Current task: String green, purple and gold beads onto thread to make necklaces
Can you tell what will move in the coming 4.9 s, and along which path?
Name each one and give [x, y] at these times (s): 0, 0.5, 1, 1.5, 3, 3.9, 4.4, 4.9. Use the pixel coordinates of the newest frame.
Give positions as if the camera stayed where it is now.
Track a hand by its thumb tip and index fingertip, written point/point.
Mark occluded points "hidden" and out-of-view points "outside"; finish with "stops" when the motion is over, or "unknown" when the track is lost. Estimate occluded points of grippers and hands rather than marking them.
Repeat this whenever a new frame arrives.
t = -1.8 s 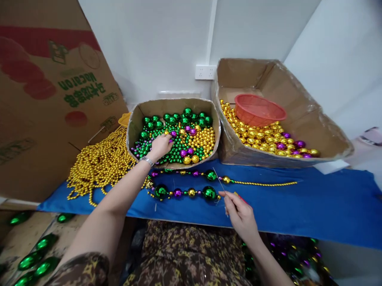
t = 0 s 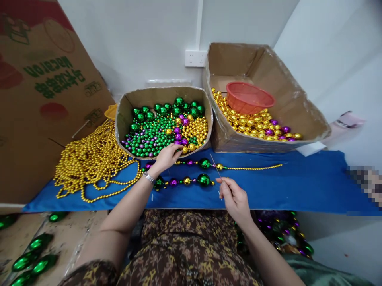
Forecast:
long threading needle: [215, 166] [213, 170] [227, 165] [241, 159] [226, 160] [220, 161] [221, 162] [224, 160]
left hand: [181, 151]/[184, 147] [181, 152]/[184, 148] [181, 151]/[183, 147] [181, 151]/[183, 147] [177, 148]/[178, 147] [168, 144]/[161, 127] [181, 146]/[181, 141] [181, 146]/[181, 139]
right hand: [222, 183]/[215, 180] [218, 187]/[211, 184] [231, 185]/[223, 180] [241, 180]/[234, 173] [231, 181]/[225, 175] [228, 180]/[221, 176] [230, 181]/[222, 177] [233, 178]/[227, 174]

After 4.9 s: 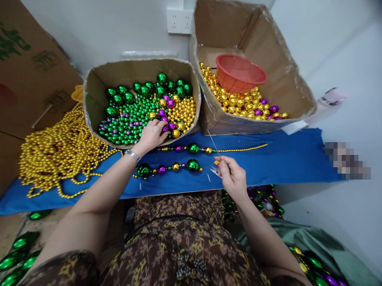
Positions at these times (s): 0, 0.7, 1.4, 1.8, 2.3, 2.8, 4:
long threading needle: [213, 144] [189, 149] [186, 156] [186, 155] [184, 154] [184, 154] [187, 146]
purple bead: hidden [165, 132] [170, 137] [171, 140] [174, 144] [173, 144] [194, 152]
left hand: [167, 131]/[167, 123] [159, 127]/[165, 130] [169, 135]/[166, 132] [177, 142]/[167, 134] [180, 145]/[168, 133] [178, 144]/[167, 133] [160, 122]/[161, 119]
right hand: [221, 162]/[215, 158] [203, 165]/[197, 161] [198, 168]/[193, 164] [198, 168]/[193, 164] [197, 167]/[190, 163] [195, 166]/[189, 162] [201, 160]/[196, 158]

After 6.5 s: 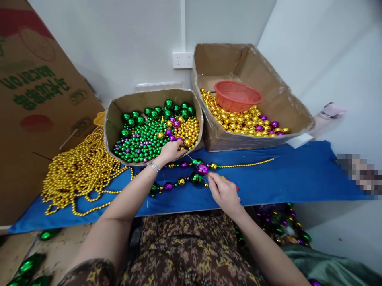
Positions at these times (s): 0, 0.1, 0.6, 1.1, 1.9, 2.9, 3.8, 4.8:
long threading needle: [193, 160] [194, 160] [192, 163] [195, 163] [200, 167] [194, 170] [213, 174] [232, 148]
purple bead: [202, 170] [204, 170] [200, 172] [201, 170] [203, 173] [201, 176] [216, 179] [211, 178]
small green bead: [195, 163] [197, 163] [194, 165] [194, 163] [200, 167] [195, 169] [213, 174] hidden
gold bead: [184, 148] [184, 148] [181, 148] [187, 155] [196, 159] [187, 162] [209, 169] hidden
left hand: [186, 150]/[184, 147] [187, 147]/[186, 145] [179, 145]/[181, 143] [188, 155]/[185, 147] [188, 161]/[188, 149] [175, 150]/[177, 146] [207, 162]/[204, 161] [218, 181]/[221, 167]
right hand: [209, 178]/[204, 175] [211, 178]/[206, 175] [208, 180]/[203, 176] [209, 178]/[205, 175] [205, 178]/[204, 179] [208, 181]/[206, 184] [219, 181]/[219, 178] [226, 165]/[221, 167]

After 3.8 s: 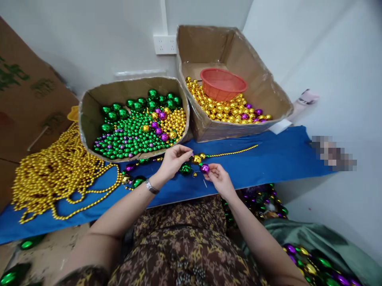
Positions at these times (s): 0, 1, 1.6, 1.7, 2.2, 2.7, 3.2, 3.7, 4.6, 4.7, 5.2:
long threading needle: [201, 164] [217, 138] [231, 136] [239, 137] [262, 131] [271, 135] [264, 140] [240, 141] [199, 142] [193, 145] [183, 157]
multicolour bead necklace: [164, 180] [158, 180] [157, 181] [156, 182] [150, 177] [156, 170] [153, 179] stops
purple bead: [205, 169] [200, 168] hidden hidden hidden [185, 177] stops
small green bead: [201, 164] hidden hidden hidden hidden [192, 176] stops
gold bead: [197, 160] hidden hidden hidden hidden [198, 175] stops
large green bead: hidden hidden hidden hidden hidden hidden [150, 97] [150, 97] [152, 90] [154, 103] [166, 134]
left hand: [193, 152]/[191, 153] [206, 170]/[208, 156] [213, 169]/[215, 169] [209, 168]/[211, 168] [200, 172]/[201, 164] [152, 190]/[157, 174] [128, 182]/[130, 175] [117, 152]/[116, 154] [157, 98]/[153, 97] [152, 95]/[153, 97] [161, 124]/[166, 129]
right hand: [207, 170]/[207, 167] [212, 154]/[208, 157] [223, 150]/[219, 152] [231, 149]/[226, 152] [246, 145]/[241, 146] [255, 144]/[255, 142] [251, 144]/[251, 142] [240, 146]/[237, 140] [205, 162]/[198, 155] [201, 163]/[193, 156] [197, 174]/[189, 168]

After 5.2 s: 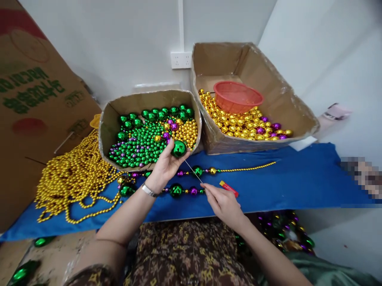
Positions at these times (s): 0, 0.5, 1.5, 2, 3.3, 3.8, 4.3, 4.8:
long threading needle: [193, 172] [195, 175] [195, 168] [200, 164] [202, 163] [203, 163] [206, 163] [209, 161]
large green bead: [178, 149] [183, 153] [203, 179] [207, 178] [214, 176] [215, 177] [220, 174] [224, 180]
small gold bead: hidden hidden hidden hidden [193, 148] [194, 149] [202, 155] [208, 163]
left hand: [173, 137]/[178, 142] [178, 142]/[182, 146] [192, 169]/[191, 157] [168, 148]/[170, 148] [191, 146]/[192, 143] [193, 146]/[196, 148] [203, 152]/[201, 150] [221, 171]/[220, 173]
right hand: [207, 192]/[198, 184] [210, 193]/[199, 186] [212, 191]/[206, 189] [216, 189]/[211, 187] [218, 186]/[212, 182] [219, 186]/[213, 183] [223, 183]/[217, 179] [225, 182]/[223, 182]

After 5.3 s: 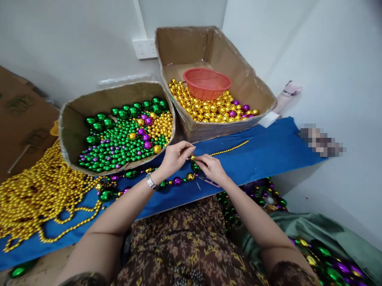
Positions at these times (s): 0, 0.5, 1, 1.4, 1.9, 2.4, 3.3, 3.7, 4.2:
long threading needle: [189, 148] [192, 145] [180, 152] [180, 155] [184, 156] [186, 139] [231, 127] [219, 133] [203, 136]
multicolour bead necklace: [146, 188] [146, 188] [146, 188] [146, 188] [146, 188] [146, 188] [143, 188] [142, 184] [137, 186]
large green bead: [196, 167] [195, 171] [192, 177] stops
small gold bead: [193, 158] hidden hidden hidden [193, 174] stops
purple bead: [147, 145] [152, 141] [156, 138] [160, 141] [170, 146] [198, 150] [230, 138] [220, 145] [207, 150]
left hand: [195, 148]/[196, 150] [153, 145]/[151, 141] [152, 136]/[152, 134] [156, 138]/[158, 138] [172, 146]/[170, 141] [161, 140]/[159, 136] [186, 177]/[186, 175] [172, 178]/[177, 172] [179, 165]/[180, 160]
right hand: [197, 161]/[193, 161] [203, 158]/[197, 156] [196, 165]/[189, 162] [197, 166]/[190, 163] [197, 165]/[191, 162] [205, 156]/[200, 154] [229, 145]/[226, 146] [221, 152]/[218, 151] [211, 158]/[208, 157]

